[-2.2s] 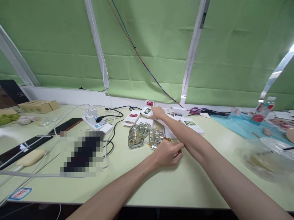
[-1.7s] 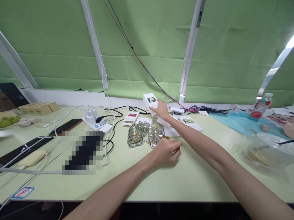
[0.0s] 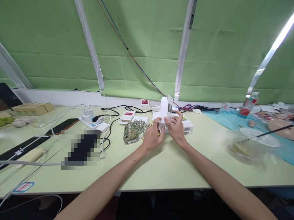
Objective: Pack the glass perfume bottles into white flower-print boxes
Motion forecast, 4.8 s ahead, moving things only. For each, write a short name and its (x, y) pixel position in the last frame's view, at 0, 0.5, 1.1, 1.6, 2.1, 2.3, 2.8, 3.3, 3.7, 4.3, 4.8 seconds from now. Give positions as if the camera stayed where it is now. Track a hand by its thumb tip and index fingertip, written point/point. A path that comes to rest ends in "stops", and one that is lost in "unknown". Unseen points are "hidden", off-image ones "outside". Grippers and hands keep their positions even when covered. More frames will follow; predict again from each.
left hand: (163, 129)/(162, 119) (161, 128)/(161, 120) (158, 131)/(167, 127) (162, 130)/(169, 120) (162, 128)/(162, 114) (163, 128)/(161, 114) (163, 126)/(158, 117) (163, 128)/(156, 117) (162, 129)/(160, 116) (160, 126)/(155, 121) (160, 126)/(158, 123)
right hand: (165, 118)/(174, 111) (169, 115)/(172, 113) (169, 114)/(171, 113) (170, 113)/(172, 114) (173, 113)/(172, 114) (171, 115)/(172, 114) (171, 116)/(172, 114) (169, 116)/(173, 114) (169, 116)/(172, 113) (169, 114)/(171, 112) (170, 113)/(169, 109)

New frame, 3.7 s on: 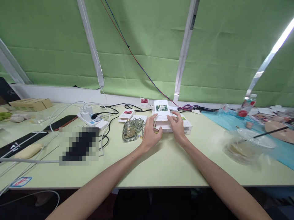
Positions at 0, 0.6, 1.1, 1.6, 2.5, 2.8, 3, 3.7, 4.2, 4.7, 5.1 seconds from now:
left hand: (161, 128)/(159, 115) (159, 125)/(154, 119) (159, 125)/(157, 122) (153, 121)/(153, 119) (154, 121)/(154, 118) (156, 123)/(154, 117) (156, 122)/(154, 118) (155, 119)/(153, 118) (152, 118)/(153, 119) stops
right hand: (168, 115)/(171, 113) (169, 114)/(170, 112) (169, 113)/(168, 108) (165, 116)/(164, 110) (162, 119)/(165, 111) (163, 118)/(165, 111) (163, 118)/(165, 111) (165, 117)/(165, 110) stops

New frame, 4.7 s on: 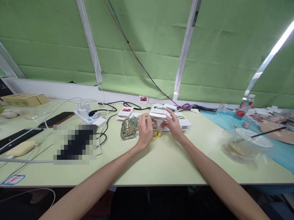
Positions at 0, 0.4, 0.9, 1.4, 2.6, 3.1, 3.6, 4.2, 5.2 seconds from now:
left hand: (151, 115)/(153, 117) (151, 115)/(153, 118) (151, 115)/(153, 120) (151, 116)/(153, 121) (149, 115)/(149, 118) (147, 115)/(151, 118) (152, 117)/(150, 117) (155, 117)/(150, 115) (156, 116)/(153, 109)

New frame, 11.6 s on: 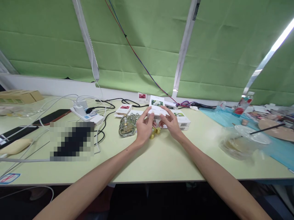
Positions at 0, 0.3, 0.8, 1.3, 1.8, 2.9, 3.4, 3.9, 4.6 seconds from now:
white flower-print box: (157, 107) (157, 105) (166, 107) (167, 107) (163, 110) (161, 113) (157, 116) stops
left hand: (155, 113)/(152, 106) (155, 114)/(150, 105) (163, 122)/(156, 108) (159, 120)/(157, 109) (154, 118)/(155, 109) (154, 115)/(156, 112) (148, 113)/(149, 111) (145, 114)/(146, 113) (146, 115)/(148, 115)
right hand: (160, 115)/(160, 106) (160, 114)/(162, 104) (167, 109)/(166, 106) (166, 111)/(168, 108) (158, 119)/(160, 113) (161, 120)/(164, 107) (156, 123)/(161, 110) (152, 126)/(157, 112) (157, 123)/(159, 111)

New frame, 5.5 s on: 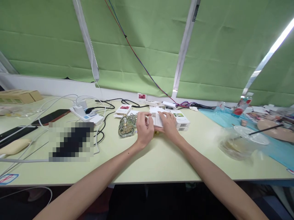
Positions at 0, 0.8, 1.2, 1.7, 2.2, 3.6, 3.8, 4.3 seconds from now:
white flower-print box: (157, 120) (159, 122) (160, 129) (162, 142) stops
plain white cardboard insert: (169, 105) (169, 105) (169, 105) (169, 105) (169, 105) (168, 100) (165, 96) (156, 101)
left hand: (149, 117)/(152, 117) (156, 121)/(158, 121) (156, 122)/(159, 121) (158, 124)/(161, 124) (161, 128)/(164, 130) (161, 130)/(164, 132) (161, 130)/(165, 131) (155, 118)/(157, 117)
right hand: (154, 124)/(157, 112) (154, 127)/(152, 115) (156, 125)/(152, 119) (159, 121)/(156, 119) (162, 115)/(160, 116) (169, 101)/(170, 104) (166, 99)/(166, 101) (165, 109)/(158, 108)

